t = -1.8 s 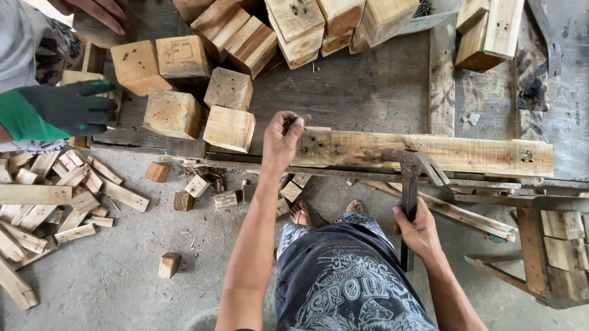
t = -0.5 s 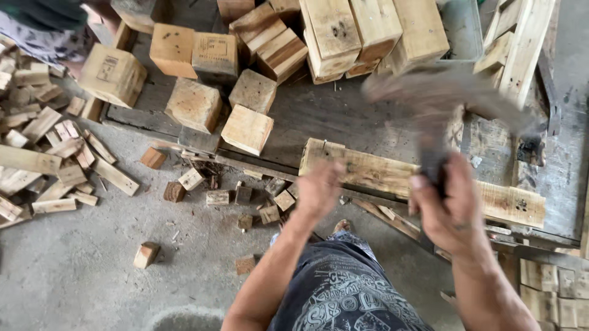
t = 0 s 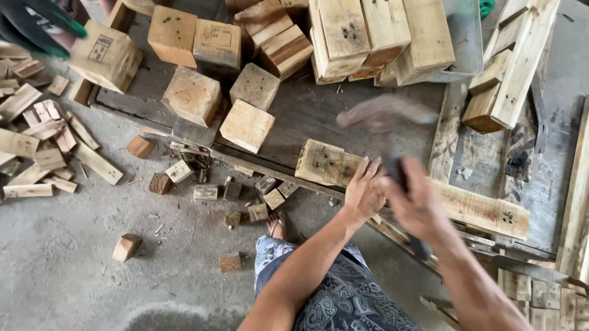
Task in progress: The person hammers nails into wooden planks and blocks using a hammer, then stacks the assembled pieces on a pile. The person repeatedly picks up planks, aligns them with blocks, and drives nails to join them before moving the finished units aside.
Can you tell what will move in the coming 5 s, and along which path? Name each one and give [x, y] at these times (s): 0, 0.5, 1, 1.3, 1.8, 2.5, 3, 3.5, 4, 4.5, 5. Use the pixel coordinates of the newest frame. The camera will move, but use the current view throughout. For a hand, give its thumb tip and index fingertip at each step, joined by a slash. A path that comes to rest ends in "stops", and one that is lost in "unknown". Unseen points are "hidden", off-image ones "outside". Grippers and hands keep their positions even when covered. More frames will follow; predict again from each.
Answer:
claw hammer: [394, 165] [390, 171] [393, 168] [373, 180] [357, 181] [344, 187] [412, 279] [423, 297] [458, 279] [489, 241] [486, 244]
wooden plank with three nailed blocks: [414, 188] [414, 188] [414, 188] [414, 188] [414, 188] [414, 188] [414, 188] [407, 189] [415, 188] [532, 126] outside
left hand: [385, 189]/[387, 178] [389, 190]/[389, 175] [376, 185]/[378, 171] [391, 194]/[395, 174] [388, 189]/[395, 169] [383, 181]/[389, 167] [362, 165]/[364, 153] [344, 184]/[371, 152] [347, 189]/[343, 150] [515, 135]/[504, 145] outside/[585, 94]
right hand: [389, 181]/[395, 176] [393, 190]/[399, 175] [398, 197]/[403, 179] [373, 186]/[385, 167] [366, 203]/[377, 180] [347, 213]/[354, 204] [401, 286]/[407, 284] [410, 295]/[416, 295] [443, 280]/[446, 281] [487, 235]/[497, 233] [480, 242]/[490, 242]

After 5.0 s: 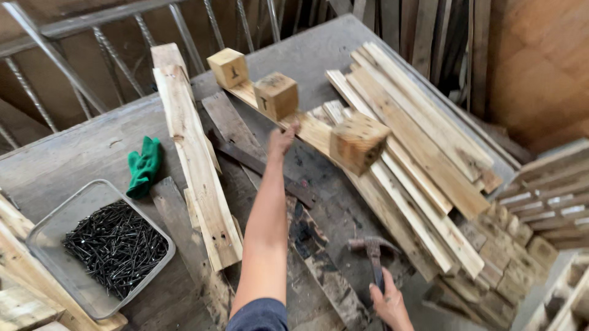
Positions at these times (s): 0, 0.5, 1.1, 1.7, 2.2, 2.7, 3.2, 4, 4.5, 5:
claw hammer: [377, 274] [377, 273] [377, 286] [377, 287] [380, 283] [371, 284] [371, 258] [378, 270] stops
flat rusty metal bar: [258, 167] [258, 167] [247, 199] [278, 201] [188, 183] [171, 196] hidden hidden hidden hidden
row of three wooden blocks: [469, 287] [469, 287] [469, 287] [469, 287] [469, 287] [469, 287] [469, 287] [481, 286] outside outside
left hand: [302, 118]/[293, 126] [283, 191]/[287, 177] [259, 226]/[264, 227] [284, 232]/[287, 229] [196, 223]/[213, 221] [215, 234]/[212, 221] [329, 325]/[336, 320] [464, 253]/[435, 239] [460, 305]/[438, 286] outside
right hand: [371, 281]/[380, 264] [368, 283]/[376, 266] [368, 285]/[376, 268] [369, 284]/[379, 267] [369, 284]/[377, 267] [360, 285]/[370, 266] [369, 271]/[370, 253] [505, 295]/[526, 299] outside outside

